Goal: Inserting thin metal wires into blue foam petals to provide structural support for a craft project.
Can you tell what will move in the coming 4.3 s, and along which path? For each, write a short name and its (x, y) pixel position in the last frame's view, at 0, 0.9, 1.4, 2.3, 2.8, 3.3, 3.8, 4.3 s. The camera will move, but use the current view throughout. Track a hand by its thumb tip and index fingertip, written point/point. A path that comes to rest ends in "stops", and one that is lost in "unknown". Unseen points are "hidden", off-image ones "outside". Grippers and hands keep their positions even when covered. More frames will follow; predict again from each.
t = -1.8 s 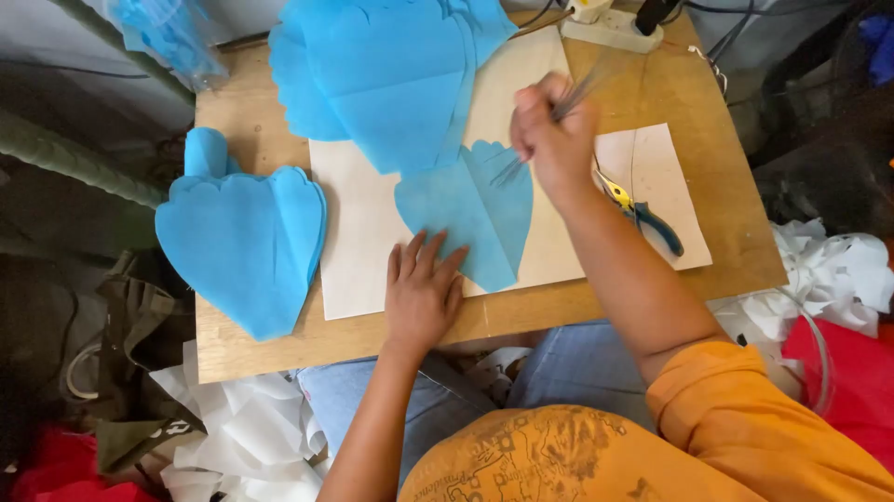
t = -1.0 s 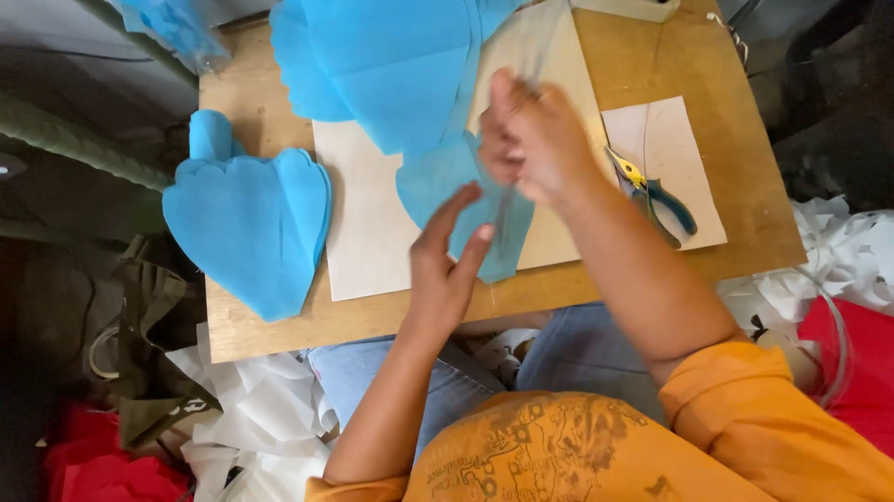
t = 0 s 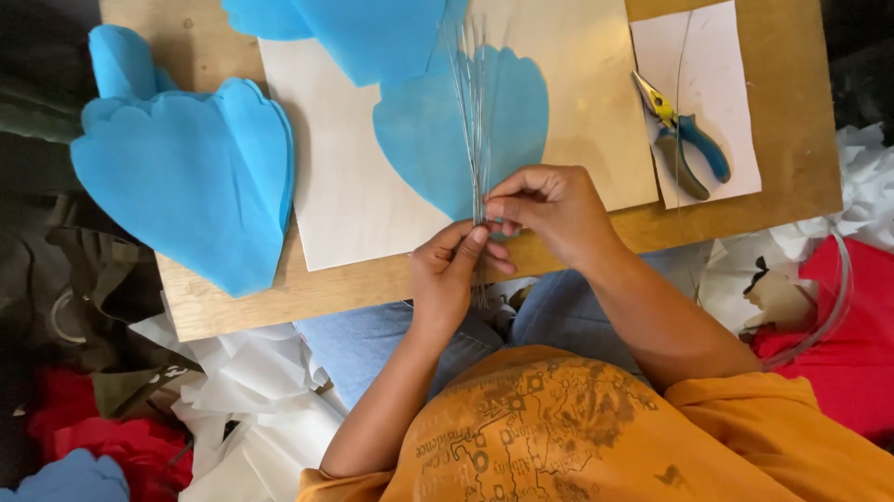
bundle of thin metal wires: (476, 165) (472, 168) (409, 169) (466, 173) (470, 179) (379, 182) (478, 172) (419, 171)
left hand: (481, 228)/(498, 226) (474, 229)/(487, 225) (434, 228)/(448, 226) (479, 233)/(488, 228) (482, 230)/(488, 228) (407, 226)/(418, 225) (481, 236)/(490, 232) (434, 226)/(446, 222)
right hand: (491, 208)/(488, 201) (486, 206)/(482, 209) (528, 157)/(526, 150) (496, 197)/(495, 203) (494, 198)/(493, 206) (524, 161)/(528, 173) (475, 210)/(477, 208) (516, 163)/(517, 174)

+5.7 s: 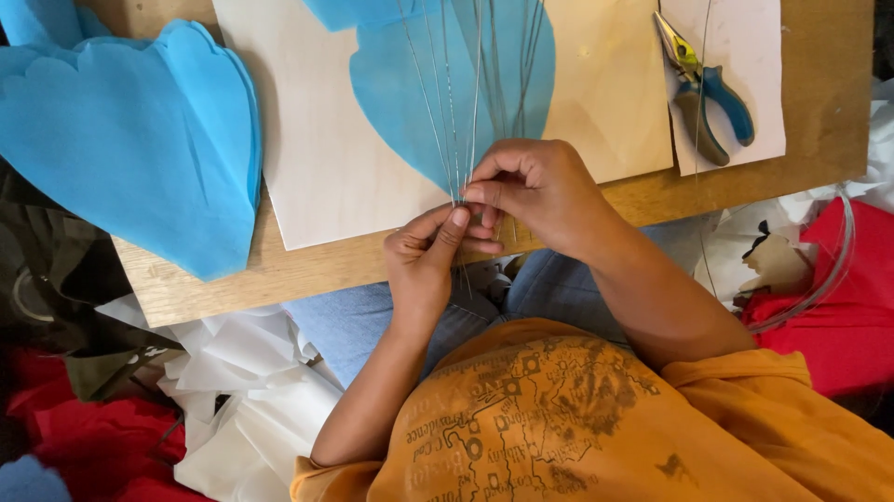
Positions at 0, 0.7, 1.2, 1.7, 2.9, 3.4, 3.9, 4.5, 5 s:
bundle of thin metal wires: (458, 139) (509, 114) stops
straight thin metal wire: hidden hidden hidden hidden (668, 112) (620, 92) (617, 85) (647, 36) (621, 47)
slightly curved thin metal wire: hidden hidden hidden hidden (677, 110) (624, 95) (622, 88) (670, 41) (619, 44)
left hand: (460, 210)/(475, 205) (421, 212)/(438, 206) (467, 215)/(479, 201) (441, 213)/(452, 202) (523, 364)/(534, 362) unknown
right hand: (469, 194)/(463, 197) (517, 116)/(530, 108) (467, 180)/(469, 189) (521, 118)/(542, 92) (661, 80)/(656, 98) (624, 72)/(612, 88) (613, 64)/(611, 78) (644, 48)/(634, 47) (507, 108)/(542, 102)

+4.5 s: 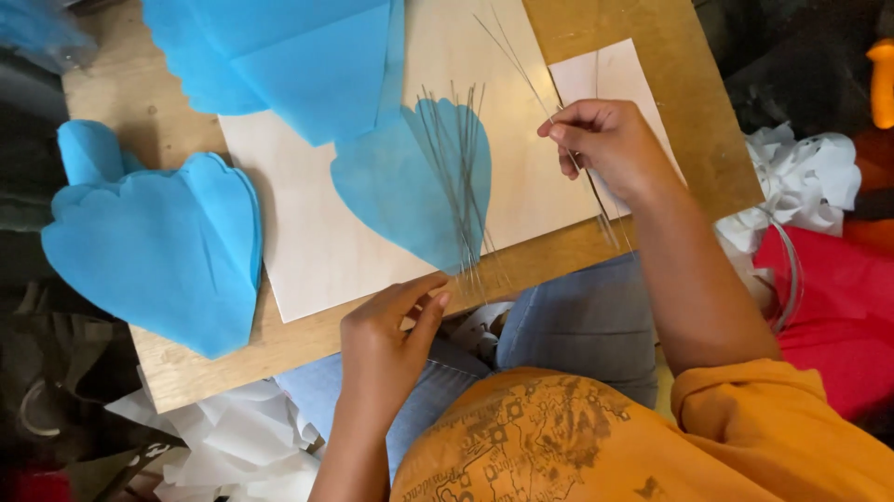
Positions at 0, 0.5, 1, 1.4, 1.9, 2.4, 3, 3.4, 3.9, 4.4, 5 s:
bundle of thin metal wires: (460, 188) (460, 188) (486, 195) (505, 183) (470, 198) (482, 198) (417, 234) (403, 240) (371, 252) (394, 245) (401, 244)
slightly curved thin metal wire: (556, 128) (522, 135) stops
left hand: (443, 295)/(444, 281) (440, 276)/(435, 239) (447, 290)/(440, 247) (452, 287)/(440, 248) (465, 258)/(458, 252) (439, 174)/(441, 179) (427, 240)/(438, 229) (416, 245)/(418, 230) (401, 252)/(395, 244) (437, 250)/(430, 247) (433, 249)/(428, 243)
right hand: (551, 133)/(545, 134) (459, 187)/(486, 179) (489, 199)/(500, 199) (503, 191)/(505, 194) (469, 210)/(474, 211) (478, 203)/(482, 202) (433, 250)/(440, 244) (439, 263)/(435, 252) (456, 198)/(460, 175) (420, 254)/(415, 247) (438, 222)/(438, 231)

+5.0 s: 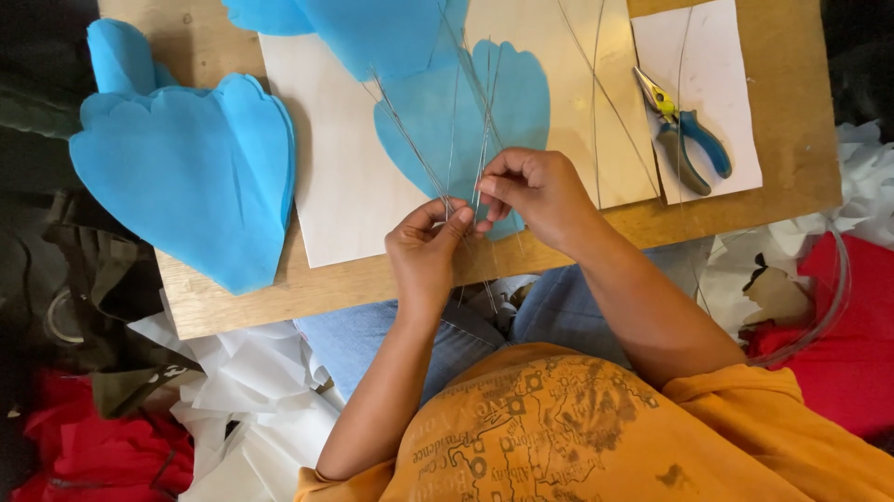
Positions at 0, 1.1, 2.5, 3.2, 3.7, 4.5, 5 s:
bundle of thin metal wires: (444, 199) (466, 199) (503, 148) (503, 148) (503, 148) (514, 141) (528, 124)
left hand: (472, 209)/(467, 202) (483, 227)/(481, 217) (440, 218)/(442, 210) (471, 224)/(476, 216) (469, 226)/(473, 209) (464, 221)/(453, 186) (464, 221)/(453, 186)
right hand: (482, 181)/(481, 191) (491, 145)/(495, 155) (527, 100)/(531, 102) (454, 185)/(451, 186) (516, 96)/(517, 108) (509, 152)/(527, 156) (512, 129)/(525, 127)

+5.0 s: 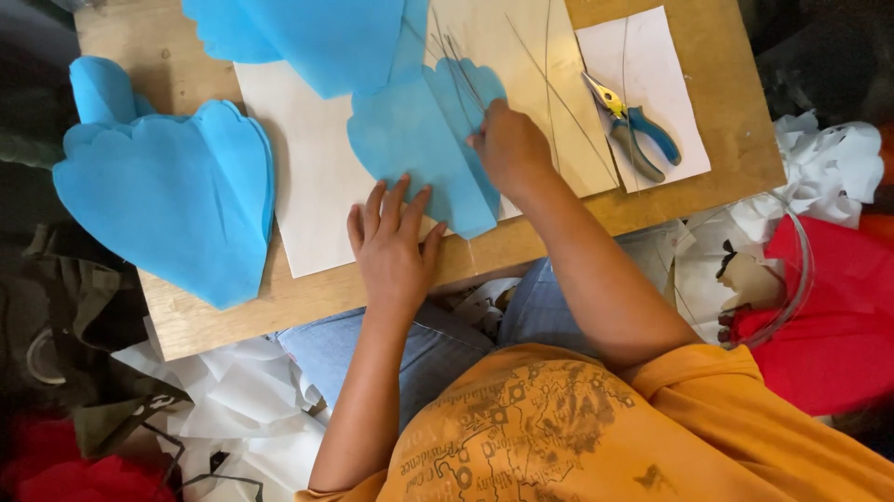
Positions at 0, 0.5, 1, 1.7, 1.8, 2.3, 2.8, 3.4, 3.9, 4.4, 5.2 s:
bundle of thin metal wires: (489, 125) (541, 111) outside outside outside outside outside stops
straight thin metal wire: (560, 99) (560, 99) (560, 99) (560, 99) (560, 99) (560, 99) (560, 99) (567, 110) (573, 115) (576, 221) (460, 149)
slightly curved thin metal wire: (549, 105) (549, 105) (549, 105) (549, 105) (549, 105) (549, 105) (549, 105) (555, 106) (564, 114) (577, 222) (448, 149)
left hand: (441, 224)/(427, 191) (441, 219)/(425, 190) (442, 224)/(427, 189) (439, 221)/(423, 189) (439, 220)/(422, 188) (436, 213)/(423, 181) (443, 219)/(427, 185) (440, 226)/(426, 190) (478, 277)/(485, 264) (525, 218)/(524, 195) (356, 155)/(354, 154)
right hand: (479, 136)/(491, 134) (535, 88)/(532, 86) (504, 33)/(511, 93) outside outside outside outside (563, 167)/(579, 144) (565, 208)/(588, 203) (563, 246)/(591, 244) (553, 150)/(547, 144)

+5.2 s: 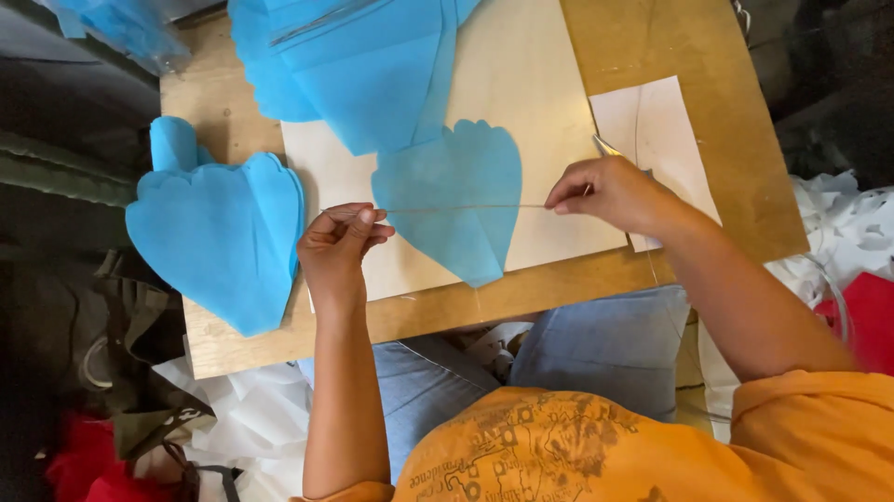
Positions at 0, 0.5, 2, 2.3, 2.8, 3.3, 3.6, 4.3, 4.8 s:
straight thin metal wire: (468, 206) (467, 163) (420, 176) (424, 169) (446, 181) (433, 158) (433, 154) (409, 173) (412, 169)
slightly curved thin metal wire: (454, 209) (432, 200) stops
left hand: (372, 211)/(371, 209) (351, 215)/(326, 192) (499, 261)/(503, 264) (500, 254)/(502, 256) (495, 247)/(497, 248) (489, 244)/(493, 244) (494, 245)/(495, 242) (484, 246)/(479, 240) (490, 253)/(482, 241)
right hand: (557, 211)/(552, 204) (564, 141)/(559, 141) (517, 290)/(518, 289) (515, 286)/(516, 278) (524, 274)/(515, 275) (519, 299)/(515, 284) (517, 295)/(514, 281) (510, 284)/(510, 272) (515, 284)/(511, 277)

